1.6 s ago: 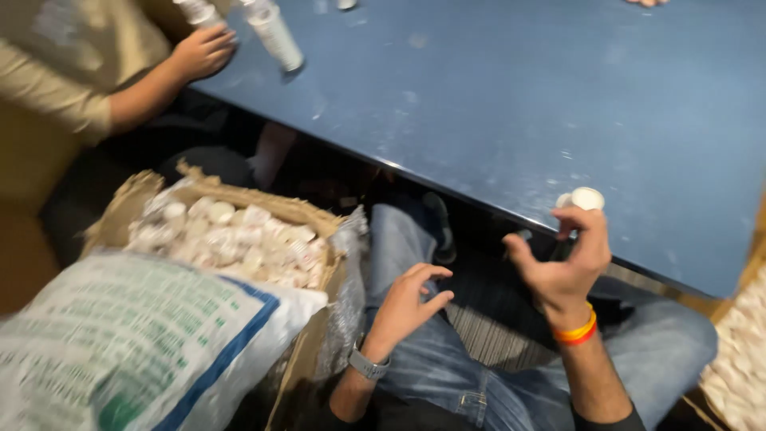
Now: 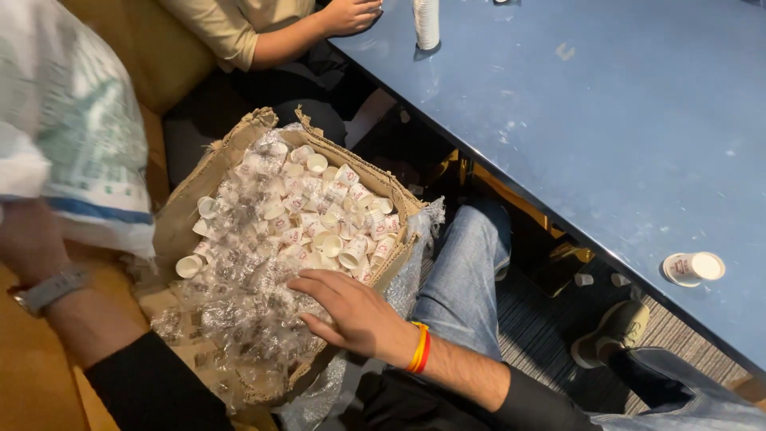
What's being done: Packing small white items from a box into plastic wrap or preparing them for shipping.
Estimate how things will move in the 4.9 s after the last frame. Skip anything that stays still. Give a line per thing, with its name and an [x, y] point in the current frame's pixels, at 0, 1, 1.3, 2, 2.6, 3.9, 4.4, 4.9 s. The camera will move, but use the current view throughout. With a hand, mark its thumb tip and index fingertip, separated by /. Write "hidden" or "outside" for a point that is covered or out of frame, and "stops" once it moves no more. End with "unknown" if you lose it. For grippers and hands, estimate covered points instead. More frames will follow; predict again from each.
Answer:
white woven sack with green print and blue stripe: [69, 132] [179, 97] stops
short stack of printed paper cups: hidden hidden [386, 246] [636, 321] [624, 296] [677, 249] [687, 253] [666, 249]
left hand: [46, 192]/[44, 185] [414, 313]/[413, 301] [461, 310]/[460, 299] [634, 343]/[655, 313] [629, 300]/[645, 284] [687, 244]/[694, 246] [693, 248]/[702, 248] [695, 263]/[701, 246]
right hand: [303, 319]/[292, 281] [366, 266]/[355, 245] [392, 242]/[389, 228] [682, 333]/[689, 306] outside [755, 254]/outside [724, 262]/outside [739, 295]/outside

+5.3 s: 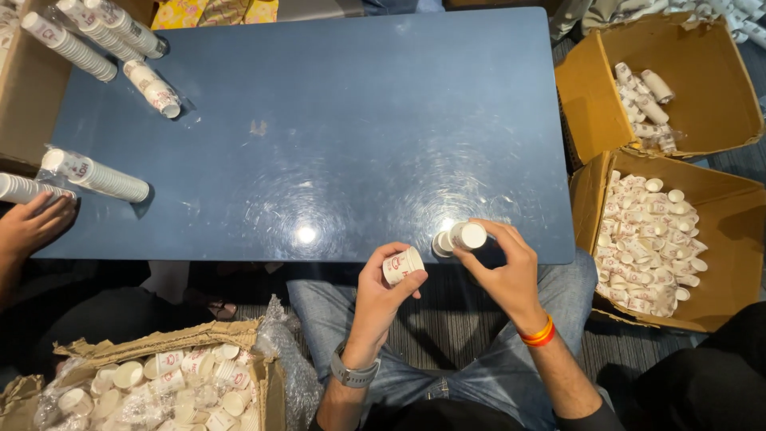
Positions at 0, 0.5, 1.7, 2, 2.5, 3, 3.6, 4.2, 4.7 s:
short stack of printed paper cups: [402, 266] [409, 271] [502, 237] [472, 236] hidden hidden hidden hidden hidden
left hand: [422, 272]/[411, 248] [427, 278]/[421, 253] [463, 243]/[450, 212] [454, 248]/[423, 206] [224, 379]/[213, 371] outside outside outside outside
right hand: [457, 249]/[472, 222] [441, 259]/[464, 214] [493, 252]/[510, 216] [461, 249]/[483, 232] [432, 249]/[443, 229] [437, 247]/[451, 233] [443, 255]/[447, 240] [445, 239]/[461, 225] unknown

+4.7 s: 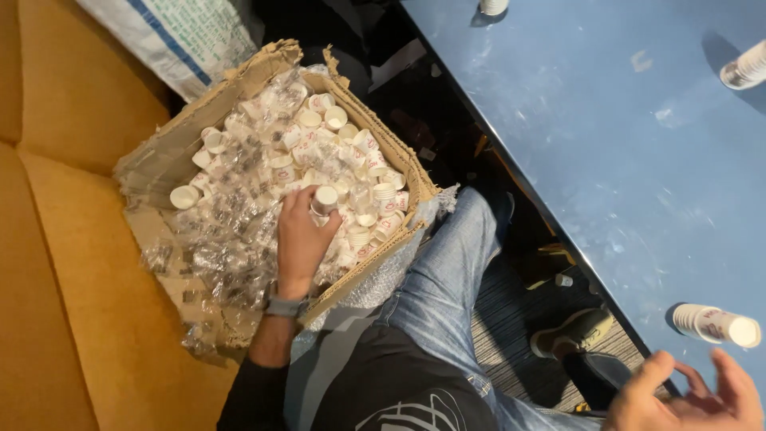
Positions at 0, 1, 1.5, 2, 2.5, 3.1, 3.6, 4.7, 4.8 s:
tall stack of upside-down paper cups: [713, 324] [762, 337] [739, 324] [764, 329] [756, 337] [735, 321] stops
few nested paper cups: [323, 201] outside outside outside hidden hidden hidden hidden hidden
short stack of printed paper cups: hidden hidden hidden hidden hidden hidden [296, 204] [643, 349] [639, 347]
left hand: [341, 218]/[327, 195] outside outside [748, 347]/outside [685, 359]/[711, 315] [333, 242]/[321, 222] [314, 216]/[296, 196] [636, 350]/[654, 342] [636, 343]/[650, 341]

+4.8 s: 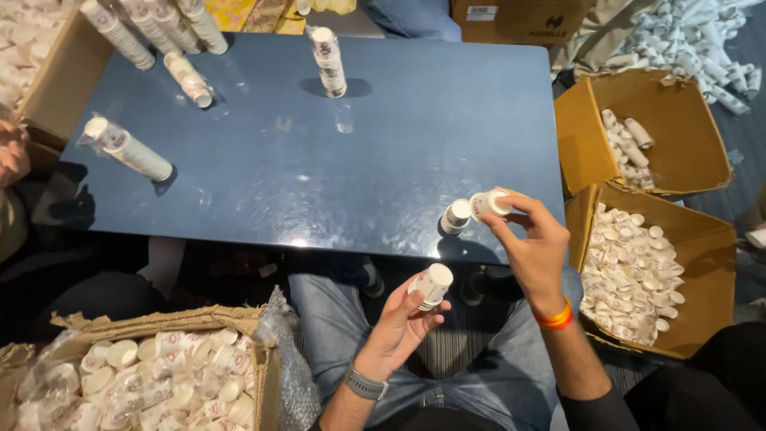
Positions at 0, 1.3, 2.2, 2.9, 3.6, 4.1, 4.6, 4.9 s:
tall stack of upside-down paper cups: [455, 217] [461, 214] [455, 211] [444, 215] [435, 223] [433, 234] [415, 212] [399, 204]
short stack of printed paper cups: [431, 286] [430, 272] [426, 277] [426, 272] [422, 262] [414, 236] [436, 267] [436, 311]
left hand: [421, 290]/[437, 273] [416, 274]/[434, 261] [415, 277]/[428, 260] [417, 277]/[429, 257] [405, 271]/[423, 256] [416, 247]/[414, 236] [411, 201]/[412, 196] [398, 205]/[383, 182]
right hand: [485, 219]/[496, 200] [464, 217]/[473, 202] [454, 215]/[463, 199] [449, 260]/[452, 234] [434, 273]/[445, 230] [429, 234]/[428, 226] [443, 229]/[446, 212] [424, 236]/[428, 222]

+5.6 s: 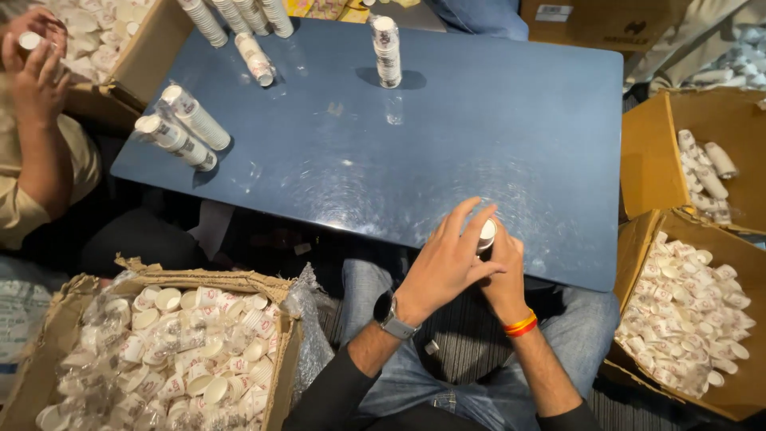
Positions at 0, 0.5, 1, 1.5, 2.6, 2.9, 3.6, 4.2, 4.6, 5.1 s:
short stack of printed paper cups: hidden hidden hidden [201, 313] [446, 272] [463, 270] stops
white printed paper cup: hidden hidden hidden hidden hidden hidden hidden [481, 255] [491, 225] hidden
left hand: [494, 266]/[486, 209] [182, 388]/[160, 382] [226, 334]/[220, 322] [240, 315]/[225, 318] [430, 275]/[451, 262] [440, 270]/[463, 258] [451, 274]/[464, 256] [450, 279]/[459, 257] stops
right hand: [465, 248]/[484, 217] [442, 241]/[481, 216] [470, 275]/[513, 251] [441, 301]/[458, 281] [479, 235]/[490, 219] [483, 268]/[500, 240] [487, 242]/[498, 225] [479, 272]/[486, 258] [490, 244]/[501, 229] [467, 282]/[475, 260]

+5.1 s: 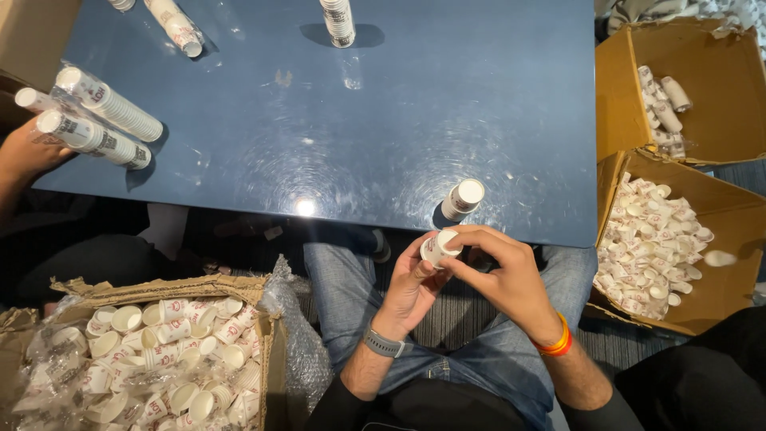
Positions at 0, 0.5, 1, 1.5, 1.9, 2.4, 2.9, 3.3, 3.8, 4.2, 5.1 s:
short stack of printed paper cups: [438, 249] [436, 245] [466, 228] [461, 187] hidden hidden hidden hidden hidden hidden hidden
small bunch of paper cups: hidden hidden hidden hidden hidden hidden [227, 316] [372, 318] [392, 285] [410, 280] [416, 222]
white printed paper cup: hidden hidden hidden hidden hidden hidden hidden [388, 298] [495, 185] [474, 189] hidden
left hand: [429, 261]/[437, 235] [424, 255]/[435, 232] [414, 268]/[428, 238] [194, 332]/[187, 323] [220, 346]/[211, 331] [238, 329]/[214, 326] [220, 330]/[223, 326] [360, 311]/[371, 304] [378, 273]/[393, 272] [395, 264]/[410, 264] [419, 228]/[401, 186]
right hand: [449, 261]/[455, 236] [464, 212]/[474, 192] [456, 253]/[465, 227] [447, 206]/[463, 187] [470, 215]/[498, 191] [459, 256]/[482, 243] [384, 320]/[389, 298] [371, 316]/[374, 292] [472, 200]/[497, 178] [453, 231]/[489, 196] [456, 215]/[509, 163]

